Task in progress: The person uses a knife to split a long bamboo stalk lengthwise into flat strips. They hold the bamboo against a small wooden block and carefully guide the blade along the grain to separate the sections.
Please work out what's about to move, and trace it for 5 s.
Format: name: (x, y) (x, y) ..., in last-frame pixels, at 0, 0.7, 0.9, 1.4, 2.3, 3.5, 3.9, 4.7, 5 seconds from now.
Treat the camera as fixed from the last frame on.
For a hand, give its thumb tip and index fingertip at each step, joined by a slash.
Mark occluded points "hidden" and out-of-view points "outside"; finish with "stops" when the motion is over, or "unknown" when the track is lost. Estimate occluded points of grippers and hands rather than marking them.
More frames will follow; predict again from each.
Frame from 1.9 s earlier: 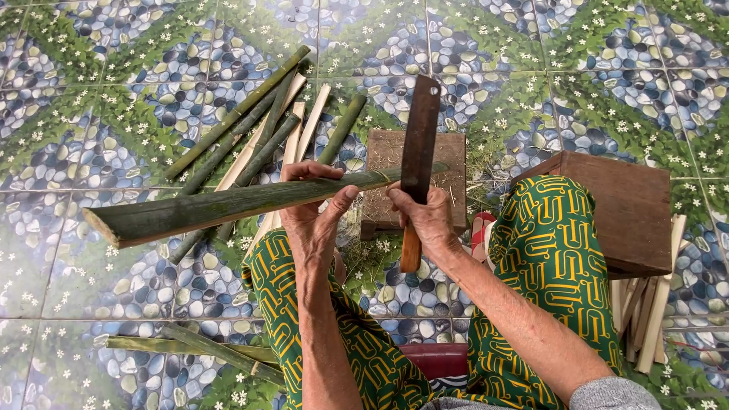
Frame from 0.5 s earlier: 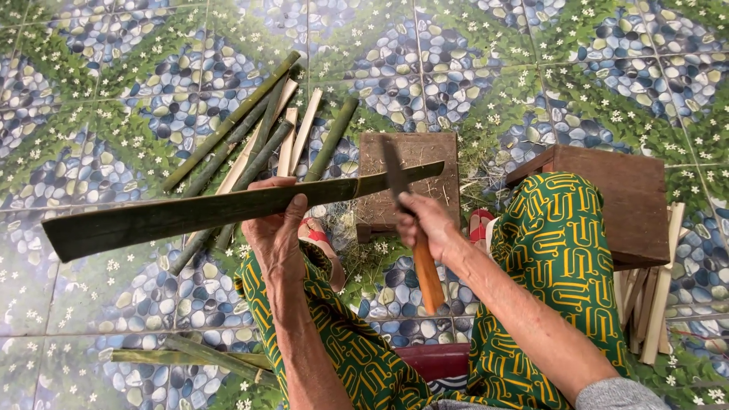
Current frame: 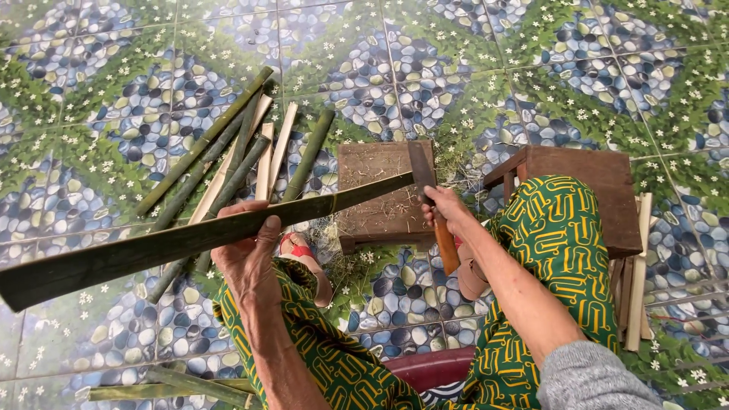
long split bamboo strip: (248, 223) (259, 218) (250, 221) (241, 224) (243, 231) (254, 243) (243, 229) (236, 235) (236, 233)
knife with orange wooden handle: (433, 205) (438, 202) (431, 205) (400, 221) (391, 239) (366, 237) (383, 229) (394, 219) (382, 230)
left hand: (275, 211)/(261, 204) (273, 210)/(260, 205) (270, 210)/(255, 207) (270, 211)/(255, 207) (280, 217)/(265, 216) (308, 234)/(286, 231) (295, 216)/(265, 214) (276, 218)/(248, 218) (279, 218)/(250, 219)
right hand: (426, 187)/(424, 190) (432, 183)/(428, 193) (424, 186)/(422, 200) (386, 201)/(389, 217) (379, 222)/(383, 237) (384, 257)/(374, 240) (383, 241)/(379, 228) (381, 199)/(384, 209) (364, 209)/(370, 219)

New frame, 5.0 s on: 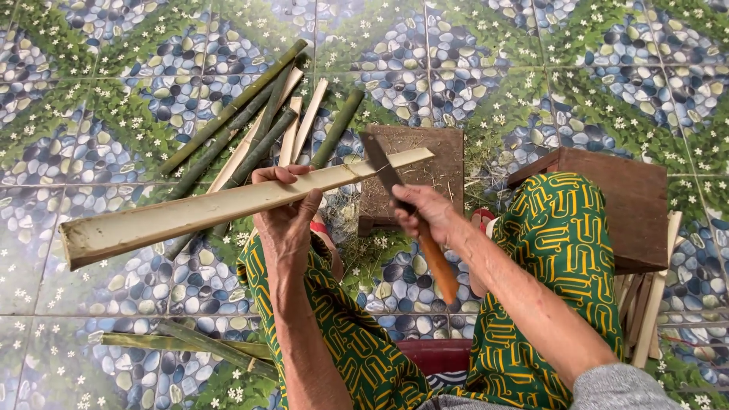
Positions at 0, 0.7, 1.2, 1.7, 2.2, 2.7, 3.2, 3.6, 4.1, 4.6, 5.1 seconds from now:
long split bamboo strip: (276, 192) (296, 185) (297, 188) (300, 188) (308, 185) (307, 184) (292, 187) (296, 188) (275, 196) stops
knife with orange wooden handle: (408, 213) (407, 213) (415, 208) (411, 209) (421, 204) (423, 197) (429, 198) (415, 189) (445, 195) (452, 196) (438, 201)
left hand: (318, 183)/(289, 181) (328, 175)/(303, 174) (326, 176)/(303, 174) (329, 177)/(305, 176) (334, 181)/(309, 168) (325, 181)/(310, 170) (317, 187)/(303, 168) (310, 177)/(303, 168) (293, 183)/(283, 176) (288, 186)/(276, 178) (288, 186)/(275, 178)
right hand: (393, 190)/(397, 200) (388, 189)/(395, 203) (401, 183)/(405, 193) (398, 184)/(400, 196) (405, 184)/(405, 188) (408, 180)/(405, 185) (418, 180)/(414, 175) (408, 201)/(402, 175) (441, 182)/(446, 160) (451, 183)/(452, 161) (434, 189)/(433, 165)

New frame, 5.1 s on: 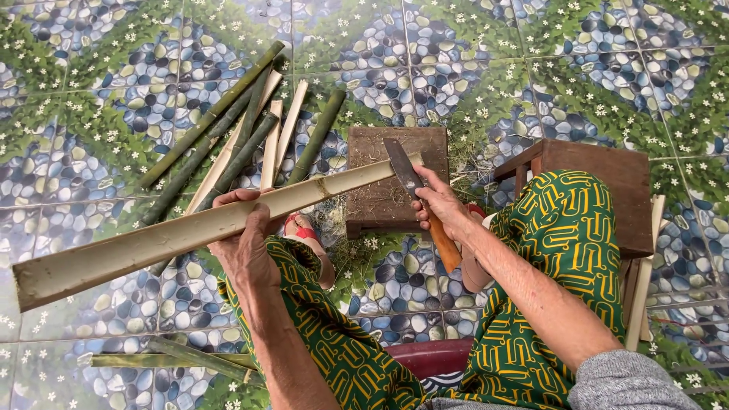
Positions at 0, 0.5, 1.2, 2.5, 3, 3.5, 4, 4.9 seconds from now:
long split bamboo strip: (251, 214) (252, 214) (269, 208) (304, 201) (307, 201) (312, 201) (314, 197) (349, 198)
knife with orange wooden handle: (423, 203) (404, 217) (396, 214) (407, 205) (399, 213) (408, 210) (409, 188) (426, 162)
left hand: (264, 202)/(250, 194) (263, 202)/(249, 195) (281, 196)/(269, 188) (288, 193)/(269, 196) (290, 191)/(273, 194) (294, 188)/(277, 191) (287, 185)/(282, 185) (304, 229)/(306, 204)
right hand: (418, 190)/(415, 166) (396, 205)/(389, 179) (391, 199)/(386, 173) (397, 186)/(395, 198) (390, 196)/(388, 211) (400, 192)/(397, 206) (393, 181)/(399, 185) (404, 180)/(407, 159)

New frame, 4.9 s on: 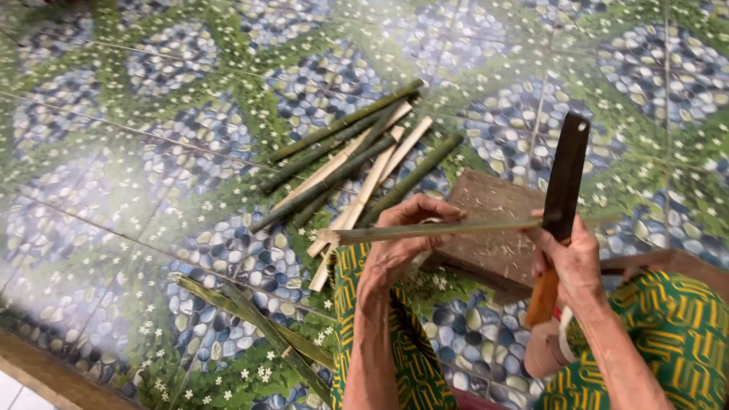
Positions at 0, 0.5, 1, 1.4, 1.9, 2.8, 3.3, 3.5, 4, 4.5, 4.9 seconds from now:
long split bamboo strip: (478, 227) (542, 235) (544, 250) (510, 226) (496, 215) (542, 217) (598, 231) (551, 199) (567, 228) (467, 225) (443, 239)
knife with orange wooden handle: (557, 222) (610, 215) (599, 217) (608, 222) (547, 214) (617, 177) outside (711, 174) (647, 186) (550, 228) (540, 235)
left hand: (450, 235)/(453, 216) (490, 235)/(511, 228) (549, 287)/(547, 266) (512, 254)/(510, 229) (493, 252)/(493, 218) (519, 272)/(530, 230) (553, 292)/(571, 254) (532, 259)/(531, 228) (529, 246)/(560, 254) (460, 215)/(459, 213) (464, 224)/(463, 222)
right hand: (529, 230)/(535, 214) (579, 226)/(586, 196) (569, 236)/(572, 206) (585, 219)/(587, 211) (557, 227)/(547, 207) (619, 186)/(621, 163) outside outside/(707, 153) (628, 164)/(626, 182) (530, 210)/(520, 226) (533, 255)/(536, 245)

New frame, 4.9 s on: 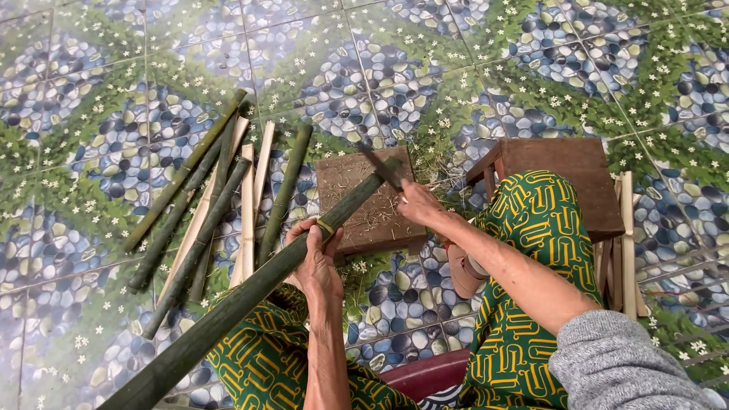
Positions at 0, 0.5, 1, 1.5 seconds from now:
long split bamboo strip: (302, 251) (318, 234) (297, 225) (296, 230)
knife with orange wooden handle: (399, 187) (394, 179) (412, 144) (412, 156)
left hand: (313, 226)/(311, 225) (336, 212)/(328, 209) (294, 226)/(293, 223) (293, 234)/(292, 232)
right hand: (401, 207)/(401, 197) (395, 199)/(396, 186) (418, 163)/(425, 164) (409, 151)/(417, 167)

